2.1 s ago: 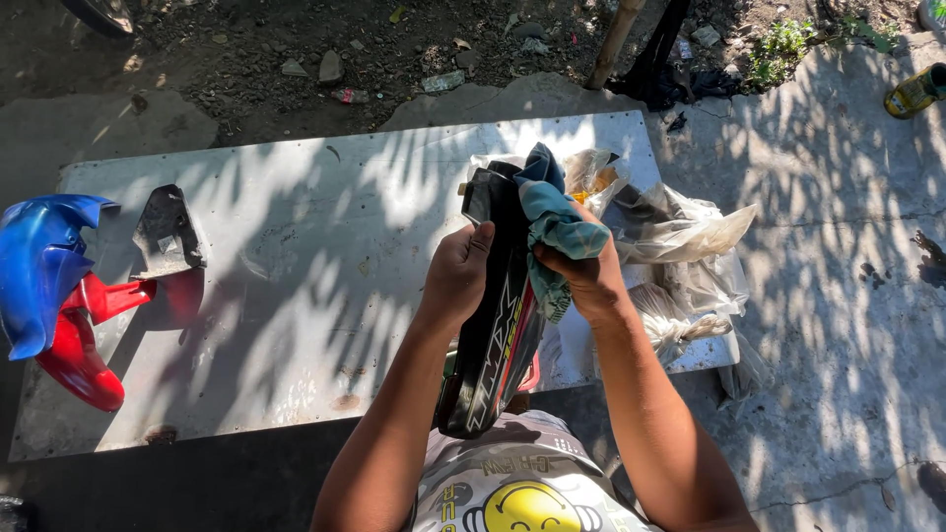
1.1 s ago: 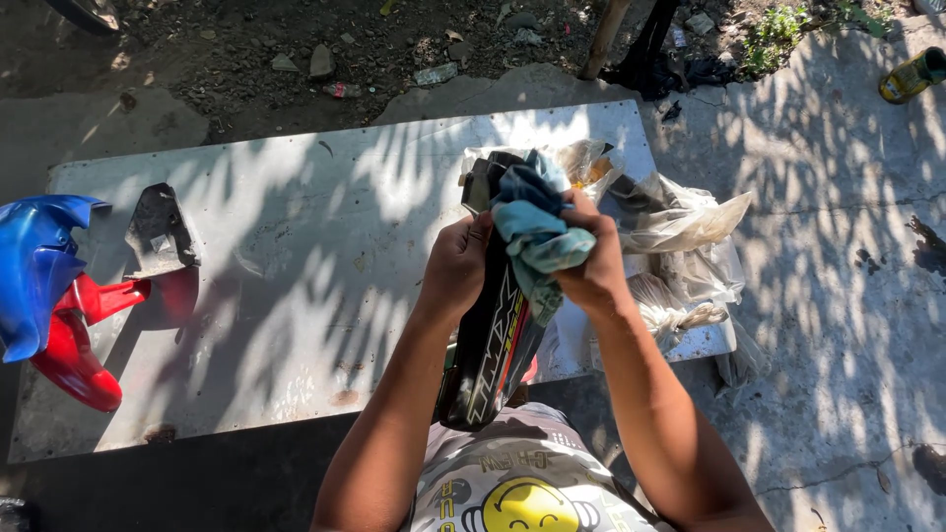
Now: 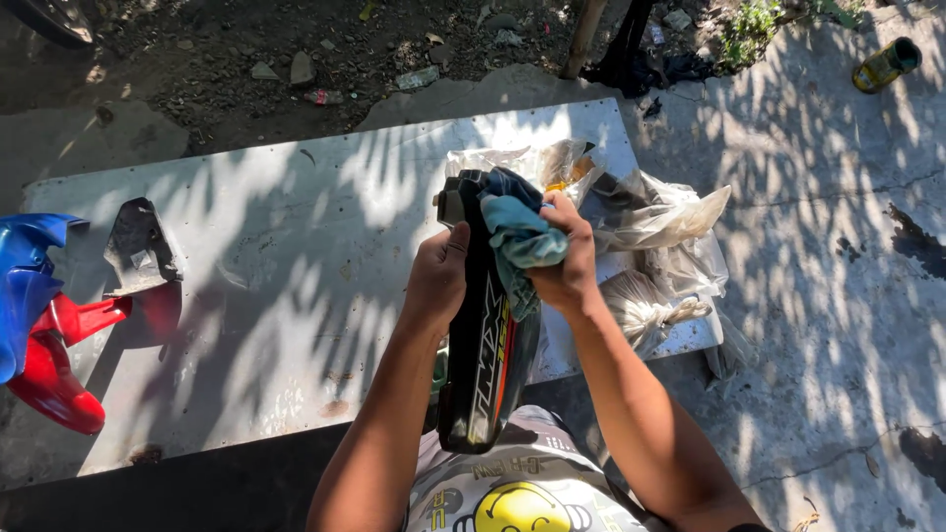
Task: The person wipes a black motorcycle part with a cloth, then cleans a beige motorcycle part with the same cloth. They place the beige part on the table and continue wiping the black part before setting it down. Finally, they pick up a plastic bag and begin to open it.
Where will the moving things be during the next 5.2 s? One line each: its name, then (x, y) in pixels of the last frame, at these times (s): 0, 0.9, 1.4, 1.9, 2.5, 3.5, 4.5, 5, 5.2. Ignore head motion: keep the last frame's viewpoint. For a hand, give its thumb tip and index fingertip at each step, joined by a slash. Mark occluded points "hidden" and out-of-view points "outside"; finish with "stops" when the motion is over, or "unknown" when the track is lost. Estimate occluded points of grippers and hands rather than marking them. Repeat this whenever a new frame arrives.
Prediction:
black motorcycle side cover with beige inside: (485, 313) (465, 304) (489, 280) (487, 289) (476, 355) (435, 381) (360, 343) (313, 366) (261, 382)
teal cloth: (519, 236) (501, 254) (549, 223) (520, 256) (539, 246) (563, 306) (426, 283) (358, 300) (305, 301)
left hand: (461, 216)/(470, 263) (451, 216)/(466, 262) (490, 240)/(484, 268) (538, 312)/(517, 291) (531, 322)/(497, 301) (539, 359)/(502, 338) (396, 343)/(351, 362) (304, 329)/(286, 381) (230, 355)/(239, 409)
right hand: (542, 214)/(536, 211) (500, 238)/(496, 232) (516, 223)/(531, 225) (518, 293)/(512, 261) (540, 254)/(544, 243) (552, 302)/(544, 282) (438, 255)/(433, 223) (321, 262)/(336, 271) (273, 331)/(275, 267)

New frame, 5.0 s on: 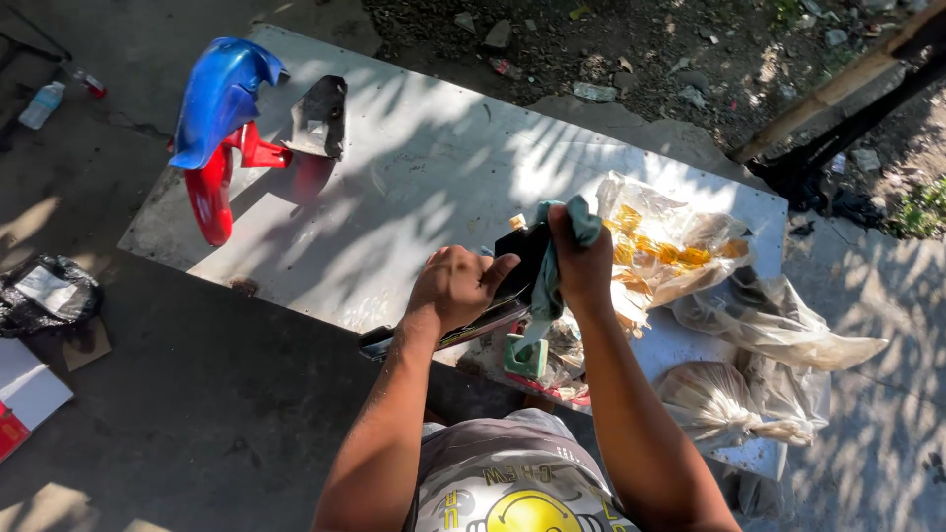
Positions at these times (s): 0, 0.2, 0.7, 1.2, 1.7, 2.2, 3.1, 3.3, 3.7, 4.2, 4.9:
black motorcycle side cover with beige inside: (495, 293) (465, 283) (387, 303) (359, 278) (386, 244) (400, 213) (337, 144) (317, 134) (283, 79) (299, 77) (332, 130)
teal cloth: (556, 259) (547, 236) (452, 266) (455, 204) (435, 177) (465, 168) (405, 218) (394, 218) (358, 176) (339, 151) (355, 168)
left hand: (517, 259)/(468, 293) (448, 247)/(422, 295) (362, 248)/(334, 300) (346, 250)/(326, 303) (349, 195)/(348, 249) (353, 134)/(347, 194) (256, 78)/(251, 112) (235, 90)/(230, 112) (176, 36)/(211, 31) (252, 110)/(253, 107) (293, 154)/(292, 141)
right hand: (551, 211)/(546, 224) (515, 247)/(528, 195) (441, 272)/(443, 274) (499, 178)/(496, 171) (439, 176)/(438, 162) (470, 144)/(464, 163) (438, 145)/(408, 141) (416, 145)/(392, 144) (356, 162)/(350, 150) (334, 133)/(340, 138) (352, 147)/(360, 152)

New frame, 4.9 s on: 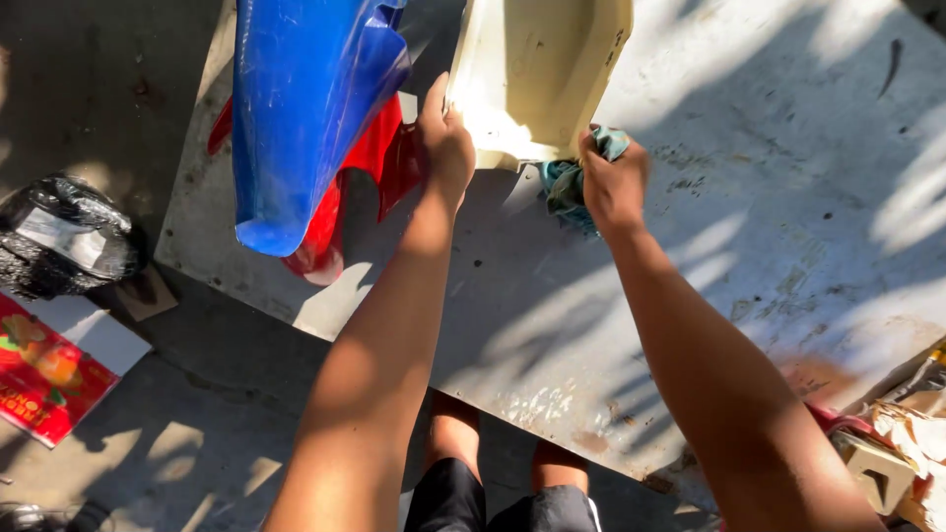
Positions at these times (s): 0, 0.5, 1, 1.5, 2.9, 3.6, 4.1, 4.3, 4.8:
black motorcycle side cover with beige inside: (540, 66) (519, 59) (533, 60) stops
teal cloth: (576, 185) (575, 201) (635, 383) outside outside outside outside outside outside
left hand: (450, 121)/(447, 78) (454, 148)/(437, 106) (614, 327)/(611, 303) outside outside outside outside outside outside
right hand: (585, 137)/(592, 141) (607, 154)/(592, 187) (693, 362)/(681, 362) outside outside outside outside outside outside

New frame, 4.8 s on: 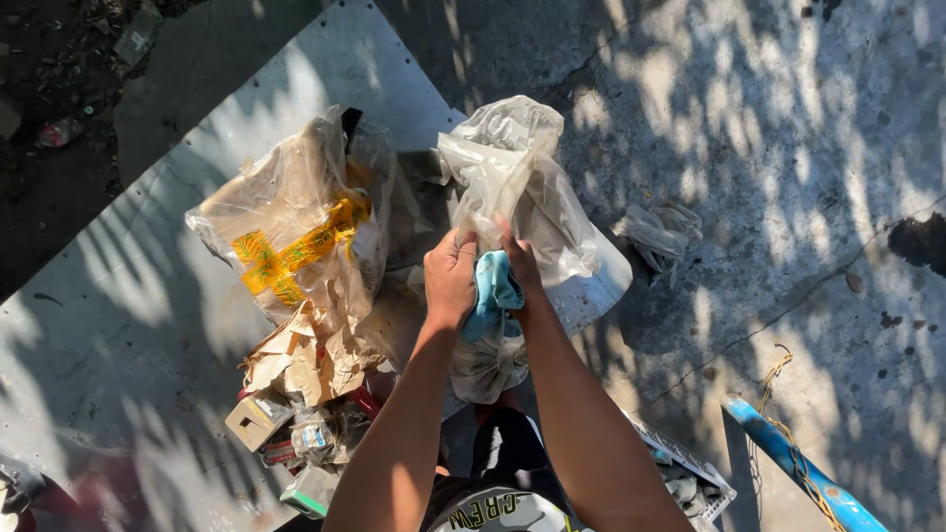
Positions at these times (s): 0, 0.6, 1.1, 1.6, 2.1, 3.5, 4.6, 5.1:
teal cloth: (492, 293) (417, 360) (276, 522) outside (222, 520) outside (277, 531) outside
translucent beige plastic bag: (506, 185) (402, 294) (210, 451) outside (101, 495) outside outside outside
bent wire hook: hidden hidden hidden hidden (81, 419) outside hidden hidden
left hand: (470, 239)/(480, 242) (314, 375)/(354, 371) (117, 461)/(148, 453) (186, 405)/(198, 409) (77, 453)/(108, 462) outside outside (16, 498)/(81, 498)
right hand: (505, 226)/(494, 258) (405, 282)/(421, 310) (240, 457)/(280, 491) outside/(252, 516) (129, 464)/(136, 462) (83, 513)/(200, 484) (171, 526)/(170, 492) (167, 520)/(186, 513)

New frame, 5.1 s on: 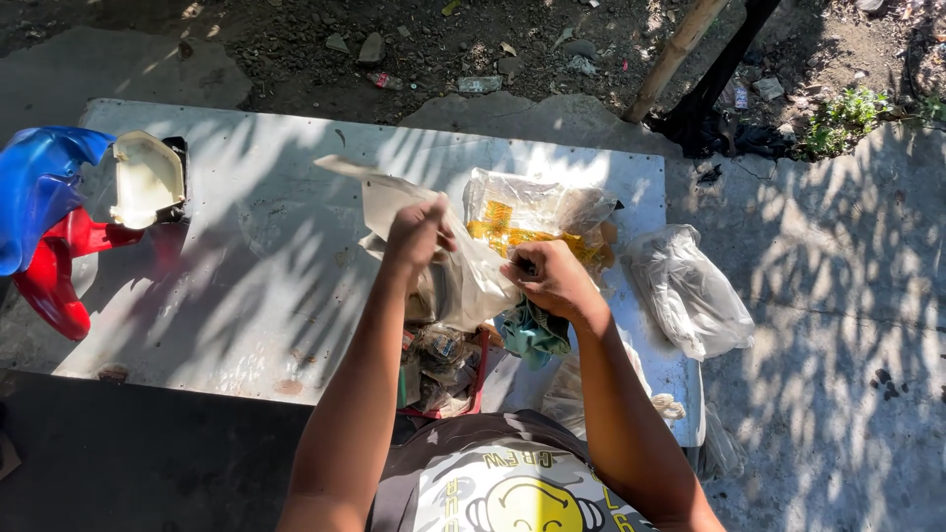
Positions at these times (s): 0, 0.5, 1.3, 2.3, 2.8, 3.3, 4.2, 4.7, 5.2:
teal cloth: (532, 331) (523, 337) (540, 341) (541, 315) (522, 316) (603, 301) (586, 334) (518, 340) (495, 328)
translucent beige plastic bag: (443, 259) (483, 237) (482, 244) (470, 263) (460, 253) (525, 236) (494, 242) (472, 244) (458, 246)
bent wire hook: hidden hidden hidden hidden (342, 222) (413, 181) hidden hidden (482, 222)
left hand: (444, 197)/(447, 228) (476, 276)/(466, 290) (476, 283)/(473, 296) (472, 212)/(473, 232) (439, 188)/(458, 223) (424, 214)/(389, 170) (534, 217)/(517, 219) (486, 236)/(465, 245) (441, 238)/(445, 233)
right hand: (510, 272)/(515, 279) (504, 279)/(516, 290) (524, 283)/(534, 293) (549, 224)/(526, 252) (508, 243)/(527, 261) (604, 226)/(615, 238) (590, 220)/(579, 207) (510, 230)/(501, 202) (486, 216)/(484, 215)

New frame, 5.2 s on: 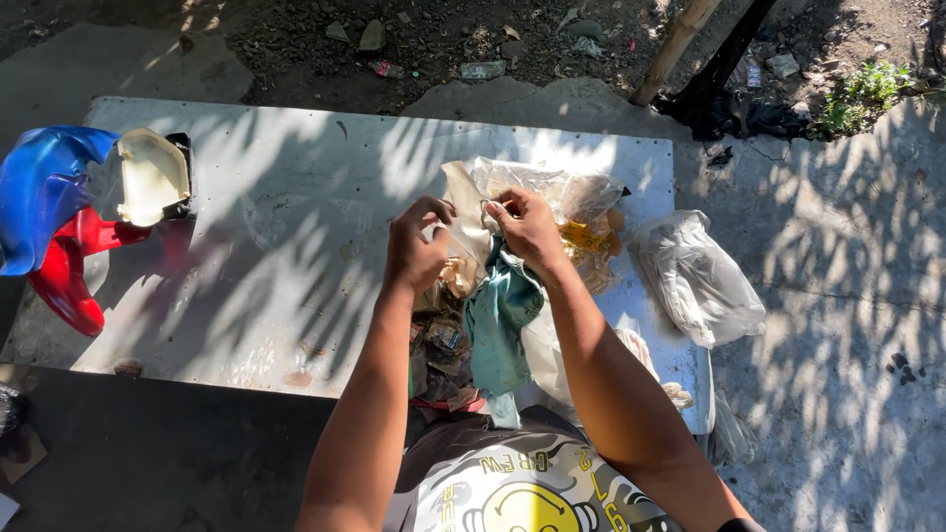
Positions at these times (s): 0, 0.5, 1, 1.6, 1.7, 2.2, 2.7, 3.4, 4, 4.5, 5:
teal cloth: (501, 318) (496, 322) (505, 322) (508, 323) (511, 323) (510, 324) (522, 316) (605, 315) (501, 351) (395, 370) (366, 383)
translucent beige plastic bag: (463, 236) (474, 244) (475, 245) (476, 242) (476, 242) (477, 233) (482, 245) (527, 246) (513, 277) (472, 297) (452, 294)
bent wire hook: (486, 211) (498, 225) (506, 227) (508, 233) (505, 236) (503, 248) (541, 225) (622, 247) (455, 282) (341, 316) (305, 334)
left hand: (445, 229)/(448, 223) (477, 221)/(474, 247) (489, 233)/(486, 234) (491, 235)/(489, 241) (492, 233)/(490, 237) (492, 223)/(490, 224) (482, 224)/(476, 233) (530, 241)/(511, 255) (466, 285)/(470, 301) (391, 321)/(400, 321) (373, 334)/(387, 341)
right hand: (490, 205)/(489, 204) (503, 225)/(501, 222) (508, 224)/(503, 223) (508, 232)/(509, 234) (507, 236)/(509, 237) (497, 252)/(498, 255) (557, 223)/(557, 228) (676, 223)/(656, 230) (472, 260)/(471, 269) (352, 313)/(357, 315) (310, 332)/(317, 331)

